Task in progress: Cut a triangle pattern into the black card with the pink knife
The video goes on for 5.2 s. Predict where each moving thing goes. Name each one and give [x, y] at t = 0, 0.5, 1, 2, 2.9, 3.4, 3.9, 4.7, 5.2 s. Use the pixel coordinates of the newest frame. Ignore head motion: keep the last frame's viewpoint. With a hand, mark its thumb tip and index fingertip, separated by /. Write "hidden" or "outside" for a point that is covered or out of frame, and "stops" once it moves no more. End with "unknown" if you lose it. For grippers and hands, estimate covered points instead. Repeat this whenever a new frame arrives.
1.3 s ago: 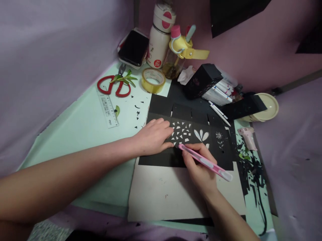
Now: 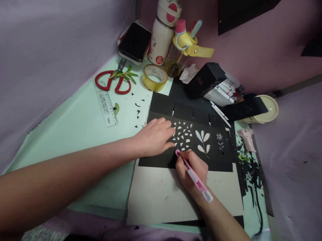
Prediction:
pink craft knife: [194, 176] [199, 175] [196, 172] [197, 171] [196, 176] [208, 173] [208, 155] [203, 158] [204, 156]
left hand: [174, 144]/[167, 139] [173, 144]/[167, 139] [174, 144]/[167, 139] [174, 144]/[167, 139] [173, 144]/[167, 139] [174, 144]/[167, 139] [174, 145]/[166, 139] [173, 156]/[167, 140] [172, 157]/[167, 140]
right hand: [181, 156]/[177, 159] [182, 157]/[181, 161] [180, 155]/[179, 157] [181, 155]/[180, 157] [181, 157]/[179, 161] [189, 155]/[190, 160] [190, 152]/[189, 155] [186, 155]/[186, 155] [187, 153]/[188, 155]

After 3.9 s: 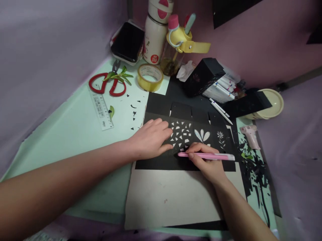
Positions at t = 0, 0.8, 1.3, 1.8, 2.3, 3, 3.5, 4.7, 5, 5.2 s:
pink craft knife: [206, 156] [201, 159] [203, 157] [206, 158] [202, 159] [204, 159] [206, 160] [200, 165] [206, 162] [200, 157]
left hand: [172, 146]/[164, 140] [171, 158]/[164, 141] stops
right hand: [188, 153]/[187, 156] [184, 156]/[184, 157] [185, 154]/[186, 157] [187, 153]/[191, 158] [184, 155]/[184, 158] [186, 154]/[188, 158] [188, 155]/[190, 159] [184, 163]/[182, 158] [189, 157]/[188, 149] [185, 152]/[185, 147]

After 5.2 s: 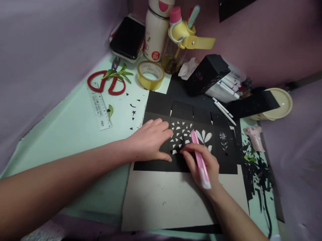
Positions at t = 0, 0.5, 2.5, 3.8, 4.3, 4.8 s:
pink craft knife: [200, 159] [188, 154] [300, 170] [254, 164] [244, 164] [223, 155]
left hand: [170, 160]/[164, 141] [171, 160]/[164, 141] [171, 142]/[164, 141] [175, 149]/[180, 137] [178, 155]/[180, 148] [175, 163]/[183, 151]
right hand: [185, 154]/[185, 149] [177, 151]/[179, 149] [290, 152]/[285, 150] [236, 147]/[231, 138] [225, 151]/[224, 147] [208, 148]/[207, 146]

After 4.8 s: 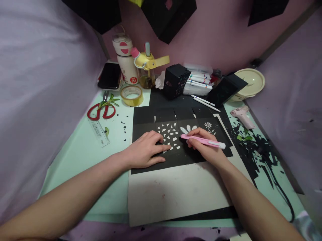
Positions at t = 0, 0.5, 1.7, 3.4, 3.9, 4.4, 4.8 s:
pink craft knife: [203, 141] [203, 140] [212, 136] [201, 139] [199, 138] [198, 138] [198, 135]
left hand: [165, 159]/[171, 147] [163, 149]/[162, 150] [145, 127]/[149, 122] unknown
right hand: [189, 138]/[188, 137] [189, 138]/[189, 137] [199, 130]/[199, 125] [194, 138]/[188, 135] [193, 137]/[188, 135] [192, 136]/[187, 135] [191, 135]/[186, 133]

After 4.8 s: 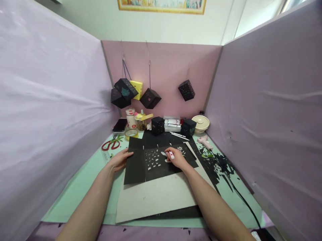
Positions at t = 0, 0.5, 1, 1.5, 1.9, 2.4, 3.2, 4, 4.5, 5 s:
pink craft knife: [171, 154] [171, 155] [171, 155] [193, 146] [193, 147] [191, 147] hidden hidden [208, 142] [205, 142]
black card with cut-out patterns: [157, 159] [158, 159] [158, 158] [159, 158] [159, 158] [159, 158] [158, 156] [172, 121] [165, 118] [158, 131]
left hand: [134, 149]/[135, 149] [136, 154]/[136, 149] [137, 156]/[136, 149] [137, 159]/[137, 149] [136, 159]/[137, 149] [136, 159]/[136, 150] [136, 158]/[135, 150] [163, 109]/[164, 101] [145, 113]/[146, 105] [132, 131]/[131, 126]
right hand: [166, 154]/[164, 154] [166, 154]/[164, 154] [166, 154]/[164, 154] [191, 144]/[192, 140] [191, 146]/[193, 144] [188, 146]/[191, 145] unknown

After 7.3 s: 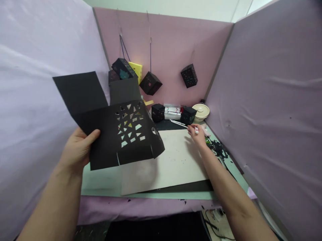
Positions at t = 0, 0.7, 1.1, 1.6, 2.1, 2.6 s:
pink craft knife: [196, 130] [191, 136] [202, 142] [198, 152] [197, 154] [221, 145]
black card with cut-out patterns: [126, 125] [155, 150] stops
left hand: [102, 130]/[97, 119] [122, 145]/[111, 139] [124, 176]/[127, 159] [125, 176]/[132, 159] [126, 174]/[133, 159] [126, 177]/[131, 161]
right hand: [189, 124]/[188, 125] [186, 135]/[190, 135] [192, 139]/[194, 139] [191, 154]/[192, 151] [191, 153]/[189, 152] [214, 143]/[217, 142]

